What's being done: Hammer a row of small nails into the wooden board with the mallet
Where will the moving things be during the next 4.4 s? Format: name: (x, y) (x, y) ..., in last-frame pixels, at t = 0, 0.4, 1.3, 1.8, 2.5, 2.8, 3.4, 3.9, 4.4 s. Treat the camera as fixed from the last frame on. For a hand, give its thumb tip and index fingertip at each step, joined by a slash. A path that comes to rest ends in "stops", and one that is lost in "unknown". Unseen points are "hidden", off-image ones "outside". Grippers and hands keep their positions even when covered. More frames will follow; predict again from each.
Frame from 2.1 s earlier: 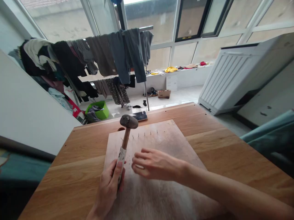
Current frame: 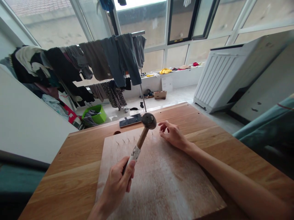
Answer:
rubber mallet with white handle: (138, 147) (145, 147) (145, 166) (160, 161) (160, 161) (160, 161) (131, 162) (141, 161) (141, 161)
square wooden board: (151, 173) (151, 173) (151, 173) (161, 163) (192, 154) (151, 160) (129, 166) stops
left hand: (135, 160)/(133, 175) (143, 158)/(140, 170) (128, 191)/(126, 176) (123, 189)/(122, 174) (162, 179)/(162, 165) (115, 187)/(118, 175) (88, 196)/(92, 184) (88, 160)/(93, 151) (110, 133)/(112, 130)
right hand: (161, 132)/(158, 126) (161, 133)/(158, 126) (180, 151)/(173, 140) (198, 160)/(194, 151) (234, 146)/(233, 139) (196, 162)/(192, 150) (142, 144)/(141, 131) (148, 139)/(148, 129) (135, 120)/(136, 114)

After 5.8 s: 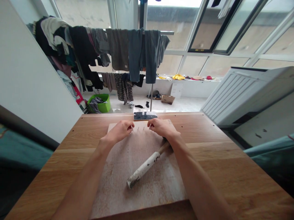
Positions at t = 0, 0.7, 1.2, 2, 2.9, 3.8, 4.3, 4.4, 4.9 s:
rubber mallet with white handle: (157, 155) (157, 155) (157, 155) (157, 155) (157, 155) (186, 163) (193, 143) (191, 143) (191, 146)
square wooden board: (147, 159) (147, 159) (147, 159) (111, 161) (148, 159) (155, 160) stops
left hand: (131, 128)/(134, 130) (138, 127)/(140, 130) (127, 131)/(127, 126) (67, 177)/(72, 160) (121, 182)/(118, 163) (159, 156)/(156, 140) (172, 151)/(175, 145) (164, 148)/(164, 145) (158, 148)/(158, 151)
right hand: (151, 127)/(148, 128) (144, 127)/(142, 130) (149, 128)/(145, 126) (153, 168)/(151, 148) (187, 167)/(185, 162) (182, 149)/(181, 149) (185, 136)/(183, 125) (181, 135)/(178, 128) (179, 134)/(178, 135)

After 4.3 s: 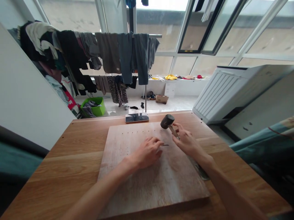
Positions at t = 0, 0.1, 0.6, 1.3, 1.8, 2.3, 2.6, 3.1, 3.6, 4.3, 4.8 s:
rubber mallet with white handle: (181, 141) (180, 142) (180, 144) (180, 145) (181, 144) (182, 145) (184, 144) (185, 145) (183, 147) (184, 146) (182, 148)
left hand: (162, 151)/(164, 145) (154, 148)/(154, 146) (149, 149)/(148, 152) (159, 131)/(160, 131) (161, 131)/(163, 131) (162, 130)/(163, 130) (162, 130)/(162, 129) (161, 130)/(162, 130) (161, 130)/(163, 130) (164, 143)/(162, 141) (161, 148)/(162, 147)
right hand: (174, 135)/(172, 125) (171, 135)/(168, 128) (169, 134)/(168, 134) (170, 134)/(168, 133) (174, 132)/(173, 136) (172, 132)/(172, 130) (175, 131)/(175, 128) (176, 132)/(176, 128) (173, 132)/(175, 130) (174, 132)/(176, 130) (171, 134)/(174, 131)

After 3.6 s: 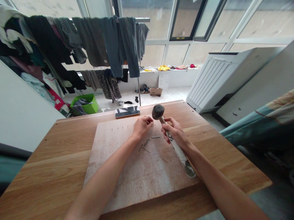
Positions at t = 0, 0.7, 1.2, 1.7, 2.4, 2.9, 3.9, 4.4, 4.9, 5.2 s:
rubber mallet with white handle: (171, 137) (172, 137) (171, 139) (171, 139) (171, 135) (164, 139) (168, 137) stops
small metal nail: (156, 137) (156, 137) (156, 137) (156, 137) (156, 137) (156, 137) (156, 137) (148, 127) (141, 118) (140, 122)
left hand: (151, 123)/(153, 123) (154, 135)/(152, 134) (151, 141)/(152, 140) (143, 126)/(146, 126) (145, 123)/(147, 123) (147, 123)/(147, 124) (148, 126)/(147, 119) (150, 138)/(151, 138) (140, 121)/(144, 116) (140, 124)/(142, 121)
right hand: (161, 124)/(164, 121) (163, 123)/(166, 121) (161, 126)/(164, 122) (161, 125)/(163, 123) (163, 122)/(164, 118) (156, 127)/(155, 123) (161, 124)/(160, 120) (162, 123)/(163, 119) (160, 123)/(161, 120) (159, 123)/(161, 120)

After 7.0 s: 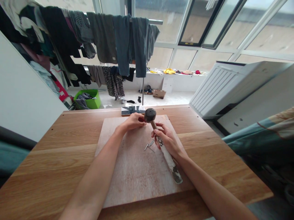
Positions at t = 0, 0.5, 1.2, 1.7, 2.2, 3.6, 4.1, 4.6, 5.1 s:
rubber mallet with white handle: (161, 142) (164, 139) (167, 138) (166, 138) (158, 138) (161, 138) (162, 138) (162, 138) (157, 140)
left hand: (145, 124)/(146, 124) (146, 125)/(145, 122) (154, 144)/(153, 140) (140, 119)/(138, 117) (140, 121)/(140, 121) (146, 128)/(149, 128) (147, 135)/(148, 137) (128, 124)/(132, 127) (133, 124)/(136, 124)
right hand: (154, 129)/(153, 126) (158, 126)/(158, 123) (164, 124)/(165, 121) (162, 124)/(163, 121) (152, 123)/(153, 120) (158, 123)/(159, 120) (159, 123)/(160, 120) (159, 123)/(160, 120) (151, 125)/(153, 122)

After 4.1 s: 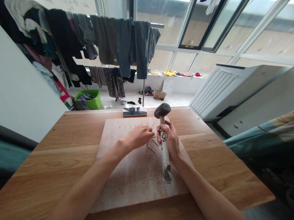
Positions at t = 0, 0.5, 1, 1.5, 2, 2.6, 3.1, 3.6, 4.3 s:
rubber mallet with white handle: (164, 140) (164, 140) (160, 142) (148, 144) (147, 146) (166, 137) (164, 137) (156, 141) (142, 145)
small metal nail: hidden hidden hidden hidden hidden hidden (146, 128) (130, 126) (130, 126)
left hand: (149, 137)/(150, 139) (130, 125)/(134, 128) (135, 125)/(138, 125) (137, 125)/(137, 122) (137, 126)/(136, 122) (153, 142)/(158, 145) (141, 131)/(147, 132) (130, 125)/(131, 126) (130, 126)/(131, 126)
right hand: (162, 125)/(163, 122) (161, 125)/(162, 122) (154, 127)/(156, 123) (141, 130)/(144, 127) (139, 132)/(141, 128) (166, 121)/(165, 122) (163, 122)/(164, 123) (151, 125)/(154, 123) (135, 132)/(137, 128)

